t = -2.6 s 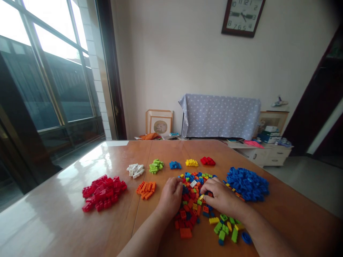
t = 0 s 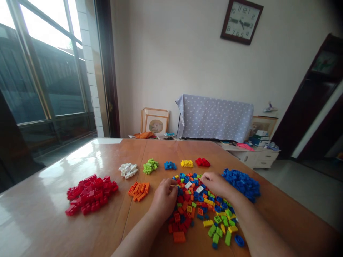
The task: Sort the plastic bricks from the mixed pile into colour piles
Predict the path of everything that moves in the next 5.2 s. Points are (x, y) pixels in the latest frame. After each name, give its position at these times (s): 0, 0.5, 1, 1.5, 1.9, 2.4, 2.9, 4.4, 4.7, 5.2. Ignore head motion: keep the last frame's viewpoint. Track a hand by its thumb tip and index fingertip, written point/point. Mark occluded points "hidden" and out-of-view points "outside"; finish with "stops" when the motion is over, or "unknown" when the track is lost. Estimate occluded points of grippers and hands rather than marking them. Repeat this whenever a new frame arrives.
white rectangular brick: (199, 189) (199, 189) (199, 189) (199, 189) (199, 189) (199, 189) (199, 189) (198, 199) (201, 202) (201, 202)
left hand: (175, 187)/(177, 186) (177, 188)/(179, 189) (178, 188)/(179, 189) (190, 202)/(192, 190) (185, 200)/(190, 193) (180, 192)/(181, 186) (179, 191)/(180, 186) (190, 207)/(187, 192) (184, 199)/(187, 196) (183, 197)/(188, 193)
right hand: (202, 180)/(204, 185) (209, 203)/(209, 200) (211, 204)/(212, 202) (192, 192)/(194, 194) (185, 191)/(189, 192) (194, 167)/(196, 170) (188, 160)/(191, 159) (202, 195)/(197, 197) (210, 185)/(207, 186) (222, 184)/(223, 188)

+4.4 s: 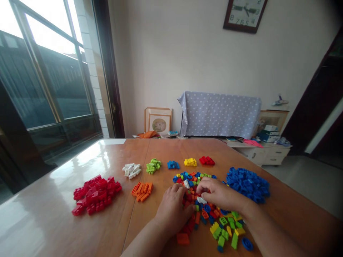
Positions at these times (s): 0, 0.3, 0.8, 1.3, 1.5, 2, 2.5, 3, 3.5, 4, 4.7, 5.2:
left hand: (193, 208)/(190, 192) (187, 200)/(190, 197) (186, 198)/(191, 193) (189, 197)/(192, 192) (190, 195)/(192, 192) (191, 196)/(192, 191) (191, 197)/(192, 192) (191, 196)/(193, 191) (194, 199)/(194, 192) (218, 244)/(226, 224) (215, 240)/(215, 233) (208, 217)/(212, 220)
right hand: (206, 196)/(201, 197) (215, 184)/(211, 186) (227, 184)/(228, 188) (214, 184)/(210, 185) (227, 177)/(223, 179) (226, 181)/(227, 187) (225, 179)/(222, 183) (222, 178)/(218, 178) (222, 190)/(222, 192) (218, 203)/(214, 204) (216, 196)/(211, 196) (216, 195)/(213, 196)

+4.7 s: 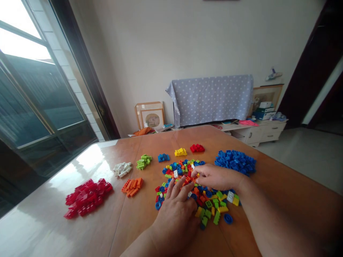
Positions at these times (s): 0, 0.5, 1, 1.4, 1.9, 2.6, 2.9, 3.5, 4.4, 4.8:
left hand: (196, 220)/(196, 215) (188, 202)/(193, 204) (178, 188)/(179, 189) (175, 165)/(174, 167) (177, 151)/(175, 152) (178, 148)/(176, 151) (189, 163)/(188, 163) (201, 215)/(206, 218) (193, 208)/(196, 210) (204, 222)/(203, 219)
right hand: (198, 181)/(194, 182) (197, 180)/(195, 182) (194, 171)/(194, 174) (203, 155)/(205, 160) (210, 149)/(211, 155) (212, 148)/(212, 155) (208, 153)/(208, 158) (204, 160)/(206, 164) (203, 162)/(204, 166) (202, 164)/(202, 166)

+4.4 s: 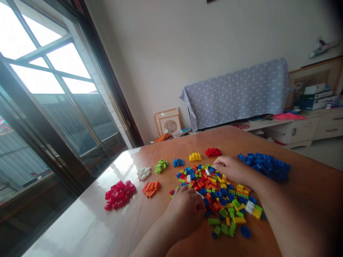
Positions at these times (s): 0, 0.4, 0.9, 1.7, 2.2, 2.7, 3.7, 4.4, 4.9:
bunch of lime green bricks: (219, 226) (219, 226) (219, 226) (219, 226) (219, 226) (219, 226) hidden (165, 162) (158, 167)
left hand: (202, 213)/(206, 215) (215, 229)/(214, 225) (178, 189)/(179, 189) (156, 164)/(158, 164) (168, 162)/(169, 160) (244, 245)/(232, 226) (231, 220)/(222, 215) (165, 159)/(166, 162) (156, 163)/(158, 165)

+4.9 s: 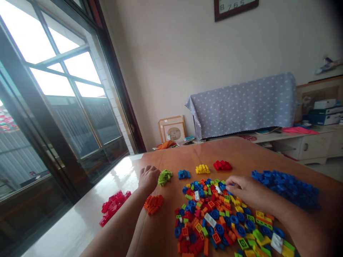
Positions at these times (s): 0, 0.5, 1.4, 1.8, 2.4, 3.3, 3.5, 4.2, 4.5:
small blue brick: hidden hidden (242, 231) hidden hidden (188, 173) stops
white, green and yellow brick cluster: (282, 246) (282, 246) (282, 246) (282, 246) (282, 246) (282, 246) (294, 255) outside outside
left hand: (160, 174)/(162, 176) (190, 195)/(190, 190) (250, 240)/(252, 236) (201, 171)/(198, 170) (199, 165)/(195, 164) (257, 217)/(263, 223) (287, 249)/(291, 245) (213, 199)/(216, 199) (180, 202)/(182, 197)
right hand: (228, 189)/(228, 191) (232, 189)/(232, 193) (233, 179)/(234, 184) (235, 176)/(235, 181) (236, 174)/(236, 180) (239, 166)/(246, 179) (240, 165)/(246, 177) (238, 174)/(241, 183) (231, 192)/(231, 195)

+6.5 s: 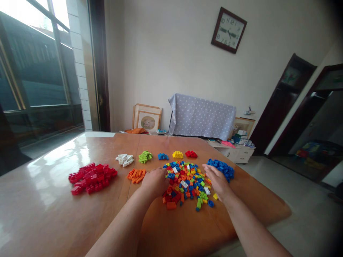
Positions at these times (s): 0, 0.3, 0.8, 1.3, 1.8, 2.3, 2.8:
right hand: (206, 167)/(202, 166) (219, 182)/(217, 181) (209, 187)/(205, 182) (193, 176)/(191, 179) (183, 172)/(181, 175) (185, 173)/(183, 174) (188, 174)/(184, 175)

